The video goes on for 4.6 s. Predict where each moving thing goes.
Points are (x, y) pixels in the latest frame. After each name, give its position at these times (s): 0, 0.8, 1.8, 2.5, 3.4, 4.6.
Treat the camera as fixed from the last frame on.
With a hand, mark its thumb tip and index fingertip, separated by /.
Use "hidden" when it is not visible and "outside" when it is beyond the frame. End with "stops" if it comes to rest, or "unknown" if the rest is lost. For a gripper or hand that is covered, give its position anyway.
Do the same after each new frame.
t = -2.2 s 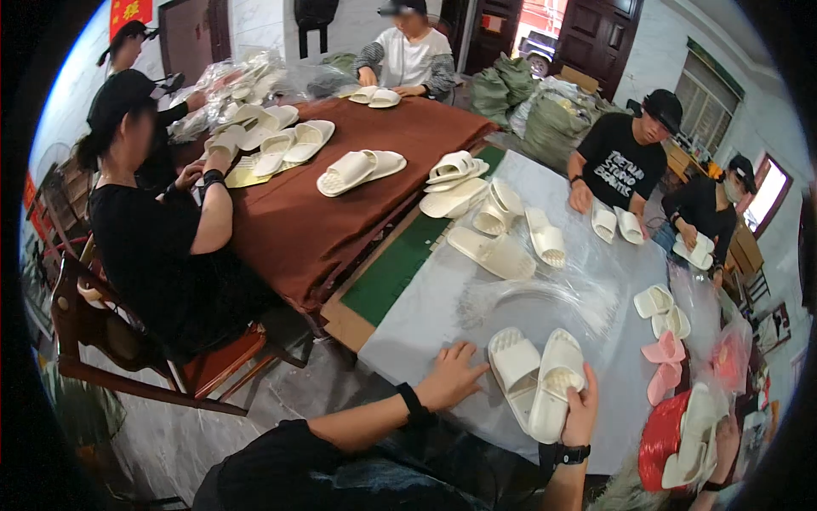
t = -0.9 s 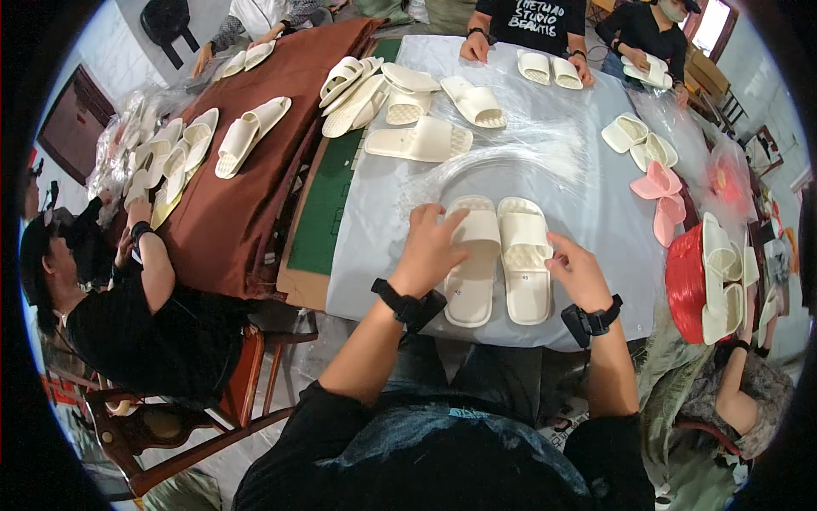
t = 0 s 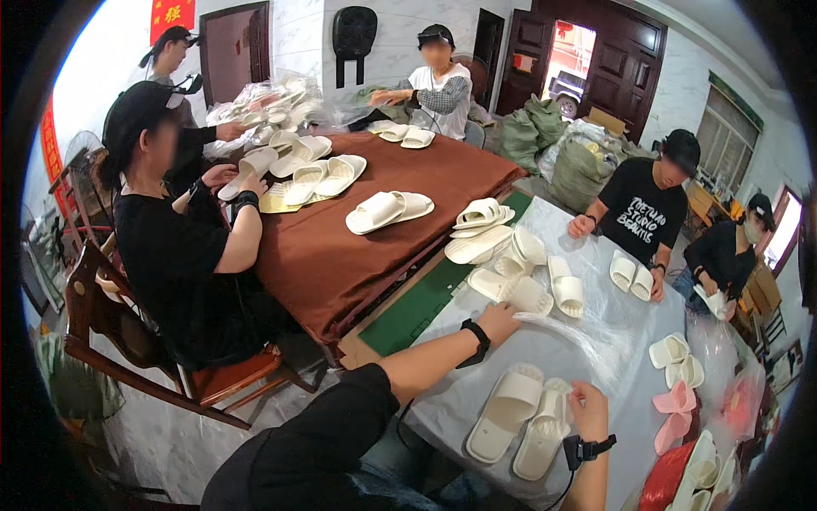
cream slide slipper: (506, 411) (506, 411) (500, 421) (518, 422) (697, 500) hidden
cream slide slipper: (544, 428) (544, 428) (553, 419) (563, 416) hidden hidden
cream slide slipper: hidden hidden hidden (466, 229) (483, 226) (475, 362)
cream slide slipper: hidden hidden hidden (464, 218) (482, 205) (580, 348)
left hand: (511, 331)/(514, 327) (551, 403)/(560, 390) (540, 418)/(552, 390) (507, 350)/(516, 324) (486, 238)/(478, 217) (569, 352)/(589, 342)
right hand: (570, 399)/(574, 386) (555, 408)/(564, 390) (510, 450)/(524, 434) (520, 438)/(539, 421) unknown

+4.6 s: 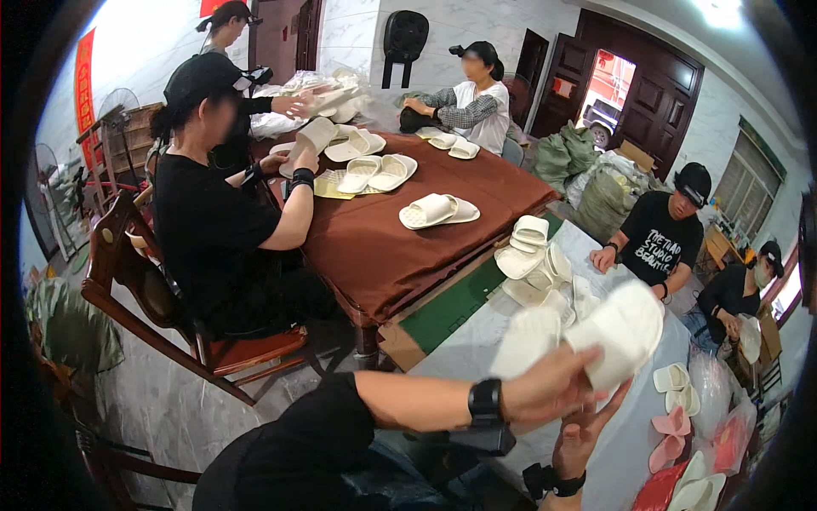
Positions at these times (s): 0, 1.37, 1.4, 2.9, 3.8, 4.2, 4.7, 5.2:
cream slide slipper: (527, 345) (531, 416) (529, 412) (513, 403) (509, 414) stops
cream slide slipper: (613, 339) (568, 419) (568, 415) (560, 426) stops
thin clear plastic tie: hidden hidden hidden hidden (593, 321) (612, 340) (547, 418) (524, 418)
left hand: (599, 346)/(613, 343) (537, 408)/(548, 387) (533, 404)/(544, 383) (509, 395)/(512, 377) (537, 364)/(547, 350) (540, 357)/(551, 344) (539, 364)/(543, 361) (536, 369)/(540, 367)
right hand: (578, 430)/(623, 373) (578, 434)/(599, 416) (578, 430)/(599, 412) (607, 384)/(612, 362) (637, 296)/(637, 302) (676, 325)/(675, 341) (556, 467)/(550, 491) (510, 468)/(519, 483)

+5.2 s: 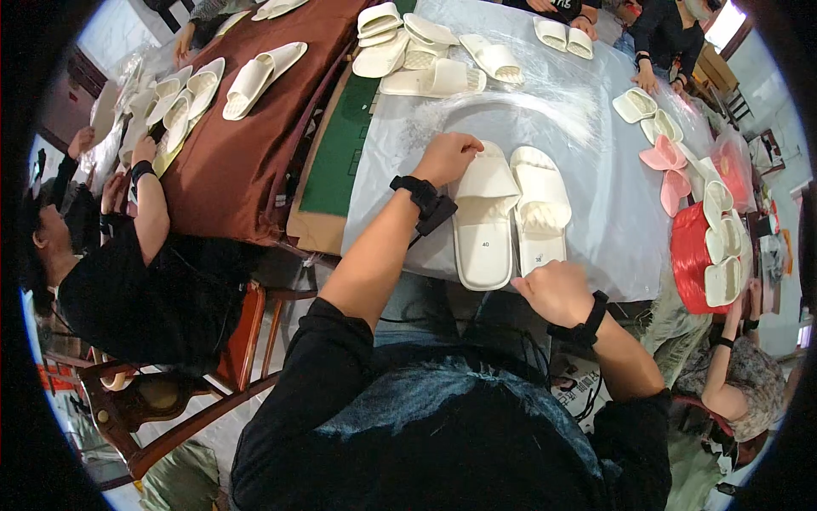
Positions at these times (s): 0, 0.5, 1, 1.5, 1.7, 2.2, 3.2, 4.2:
thin clear plastic tie: (498, 215) (488, 178) hidden hidden hidden (524, 176) hidden hidden
left hand: (475, 152)/(478, 147) (479, 147)/(476, 147) (491, 158)/(481, 154) (495, 155)/(481, 155) (493, 146)/(486, 147) (530, 154)/(526, 154) (528, 161)/(524, 159) (534, 155)/(538, 144)
right hand: (518, 281)/(540, 291) (501, 225)/(520, 235) (498, 216)/(508, 225) (495, 212)/(507, 224) (504, 222)/(510, 231) (580, 267)/(578, 263) (559, 252)/(565, 225) (527, 223)/(537, 207)

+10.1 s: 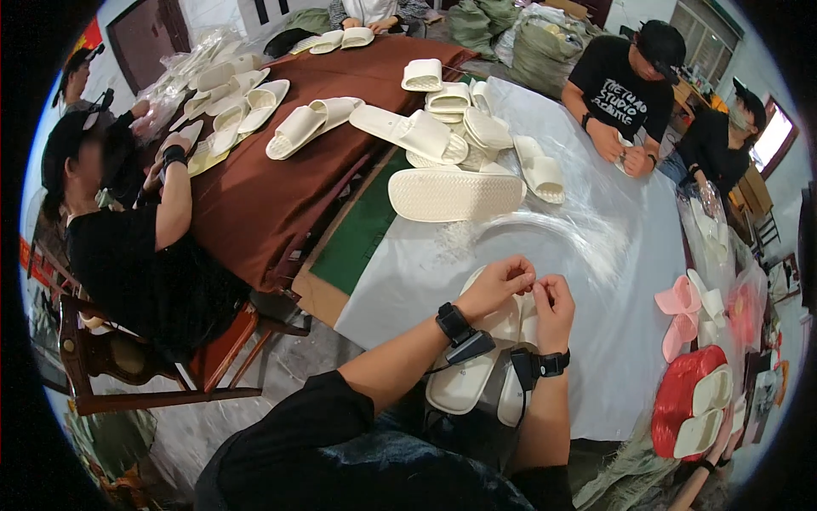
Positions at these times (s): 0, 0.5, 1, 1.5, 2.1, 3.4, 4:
cream slide slipper: (472, 349) (472, 349) (472, 349) (472, 349) (472, 349) (626, 346) (706, 405)
cream slide slipper: (521, 360) (521, 360) (521, 360) (521, 360) (521, 360) (673, 365) (732, 389)
left hand: (533, 276)/(533, 279) (531, 279)/(531, 281) (530, 278)/(529, 280) (529, 277)/(527, 280) (508, 252)/(509, 255) (266, 293)/(279, 281) (356, 299)/(359, 292)
right hand: (538, 286)/(539, 287) (535, 286)/(536, 285) (534, 286)/(536, 286) (532, 286)/(536, 286) (534, 283)/(537, 281) (631, 361)/(641, 365) (747, 408)/(752, 398)

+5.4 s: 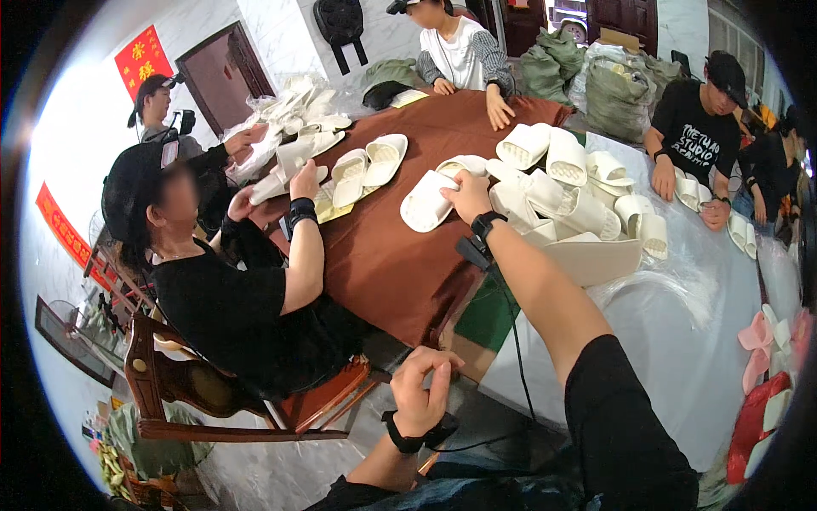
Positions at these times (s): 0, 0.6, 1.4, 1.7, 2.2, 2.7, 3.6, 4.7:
cream slide slipper: (454, 181) (580, 349) (612, 391) (616, 393) (616, 387) (616, 387) (615, 396) (610, 398)
cream slide slipper: (429, 202) (593, 400) (673, 405) (665, 404) (653, 393) stops
left hand: (442, 361)/(442, 359) (525, 345)/(530, 341) (626, 334)/(623, 330) (624, 363)/(624, 360) (652, 451)/(659, 440) (625, 391)/(632, 380) (628, 356)/(623, 358) (634, 332)/(629, 338)
right hand: (440, 194)/(454, 182) (620, 402)/(628, 391) (683, 386)/(686, 363) (670, 413)/(685, 376) (643, 434)/(644, 407) (716, 448)/(714, 452) (619, 379)/(614, 382) (620, 406)/(614, 406)

